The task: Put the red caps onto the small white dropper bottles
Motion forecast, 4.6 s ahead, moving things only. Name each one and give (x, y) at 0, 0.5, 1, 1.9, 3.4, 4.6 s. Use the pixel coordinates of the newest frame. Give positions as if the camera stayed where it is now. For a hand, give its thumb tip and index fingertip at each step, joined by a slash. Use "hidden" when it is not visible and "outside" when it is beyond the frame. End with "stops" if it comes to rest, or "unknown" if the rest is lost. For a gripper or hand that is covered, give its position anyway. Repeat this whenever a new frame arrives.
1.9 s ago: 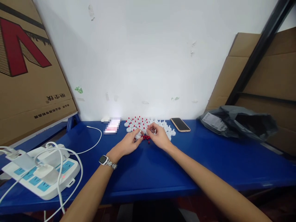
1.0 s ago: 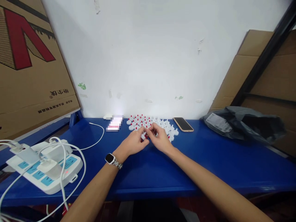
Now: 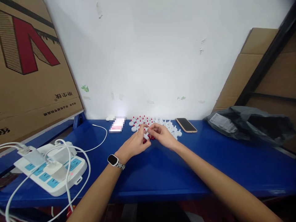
white dropper bottle top: (146, 131) (131, 121) (131, 125) hidden hidden hidden
small red cap: (148, 129) (134, 118) (132, 121) hidden hidden hidden
left hand: (149, 141)/(150, 128) (140, 142)/(137, 144) (141, 141)/(137, 143) (150, 130)/(149, 132) (150, 131)/(150, 129) (155, 134)/(155, 132)
right hand: (148, 130)/(150, 132) (134, 119)/(134, 119) (131, 123)/(131, 123) (154, 116)/(153, 117) (153, 136)/(154, 137) (156, 126)/(158, 133)

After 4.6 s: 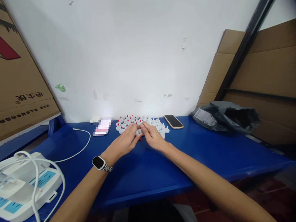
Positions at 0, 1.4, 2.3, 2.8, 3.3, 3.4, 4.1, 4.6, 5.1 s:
white dropper bottle top: (138, 132) (142, 118) hidden hidden hidden hidden hidden hidden hidden
white dropper bottle top: hidden hidden (136, 130) (137, 130) (140, 131) (141, 131) (141, 130) (140, 128) (142, 116)
left hand: (141, 134)/(142, 132) (139, 133)/(138, 132) (139, 132)/(139, 131) (140, 133)/(139, 131) (142, 134)/(143, 133) (142, 133)/(143, 132) (142, 133)/(142, 134) (142, 132)/(142, 123) (139, 134)/(138, 129)
right hand: (142, 126)/(144, 133) (142, 116)/(141, 116) (144, 131)/(141, 129) (142, 134)/(143, 134) (143, 125)/(143, 128) (144, 125)/(144, 128) (145, 125)/(145, 130) (143, 124)/(145, 130) (144, 113)/(144, 114)

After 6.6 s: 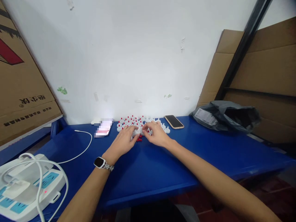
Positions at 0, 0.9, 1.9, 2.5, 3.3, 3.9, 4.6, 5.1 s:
white dropper bottle top: (138, 131) (139, 133) (143, 130) (143, 131) (147, 115) hidden hidden hidden
left hand: (139, 134)/(139, 130) (142, 135)/(141, 131) (144, 134)/(145, 132) (144, 135)/(144, 136) (145, 135)/(145, 134) (144, 134)/(144, 135) (140, 132)/(140, 129) (137, 131)/(137, 131)
right hand: (143, 131)/(142, 132) (143, 128)/(143, 125) (145, 123)/(151, 126) (144, 127)/(151, 130) (150, 113)/(149, 113) (147, 116)/(146, 115) (141, 127)/(140, 130) (140, 139)/(142, 137)

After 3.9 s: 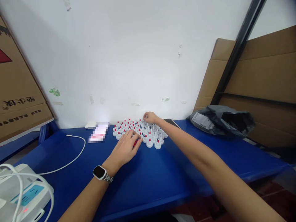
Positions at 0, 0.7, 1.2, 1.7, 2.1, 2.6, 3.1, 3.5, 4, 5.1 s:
white dropper bottle top: hidden (135, 135) (133, 135) (132, 135) (134, 135) (138, 137) (144, 136) (144, 122) (146, 122) hidden
small red cap: hidden hidden hidden hidden (140, 130) (143, 131) (145, 132) (146, 119) (146, 119) hidden
left hand: (142, 140)/(141, 140) (137, 138)/(138, 133) (134, 136)/(135, 136) (135, 136)/(134, 136) (136, 136)/(136, 136) (142, 140)/(141, 139) (148, 142)/(146, 131) (137, 135)/(137, 133) (138, 137)/(139, 136) (133, 139)/(134, 136)
right hand: (145, 119)/(144, 119) (139, 132)/(138, 135) (137, 144)/(139, 142) (141, 142)/(142, 143) (140, 131)/(141, 128) (140, 131)/(145, 134) (146, 132)/(150, 134) (146, 121)/(145, 121) (148, 123)/(148, 124) (137, 145)/(139, 146)

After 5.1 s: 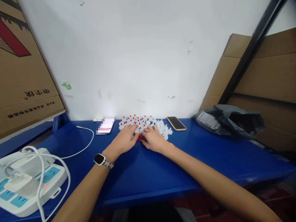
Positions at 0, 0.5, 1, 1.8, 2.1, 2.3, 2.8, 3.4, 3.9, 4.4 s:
white dropper bottle top: (137, 131) (144, 132) (145, 134) (151, 127) (157, 114) (156, 115) hidden hidden hidden hidden
small red cap: hidden (147, 127) (147, 129) (153, 123) (159, 111) hidden hidden hidden hidden hidden
left hand: (139, 133)/(140, 131) (146, 135)/(146, 133) (147, 137)/(148, 136) (151, 135)/(149, 123) (151, 127)/(150, 126) (151, 129)/(150, 130) (150, 130)/(149, 131) (140, 132)/(140, 131) (141, 132)/(140, 132) (146, 134)/(145, 135)
right hand: (142, 140)/(144, 140) (147, 126)/(149, 129) (147, 129)/(149, 132) (153, 122)/(154, 126) (160, 112)/(159, 112) (158, 114)/(156, 114) (155, 118)/(156, 118) (144, 131)/(143, 131) (142, 129)/(143, 130) (144, 124)/(144, 125)

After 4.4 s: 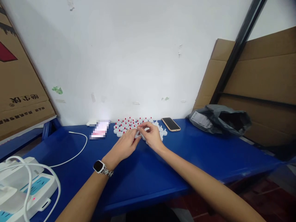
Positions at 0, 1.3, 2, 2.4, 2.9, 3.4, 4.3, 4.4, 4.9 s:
white dropper bottle top: (138, 134) (143, 137) (152, 118) hidden hidden hidden hidden hidden hidden
small red cap: (138, 128) hidden (155, 115) hidden hidden hidden hidden hidden hidden
left hand: (140, 137)/(139, 138) (144, 142)/(144, 140) (145, 127)/(143, 123) (142, 132)/(141, 131) (138, 130)/(138, 130) (136, 135)/(136, 131) (136, 136)/(136, 135) (137, 136)/(138, 135) (140, 139)/(139, 141)
right hand: (138, 127)/(138, 127) (144, 133)/(147, 139) (155, 116)/(154, 117) (149, 121)/(149, 122) (147, 123)/(149, 125) (139, 128)/(138, 131) (139, 127)/(141, 130) stops

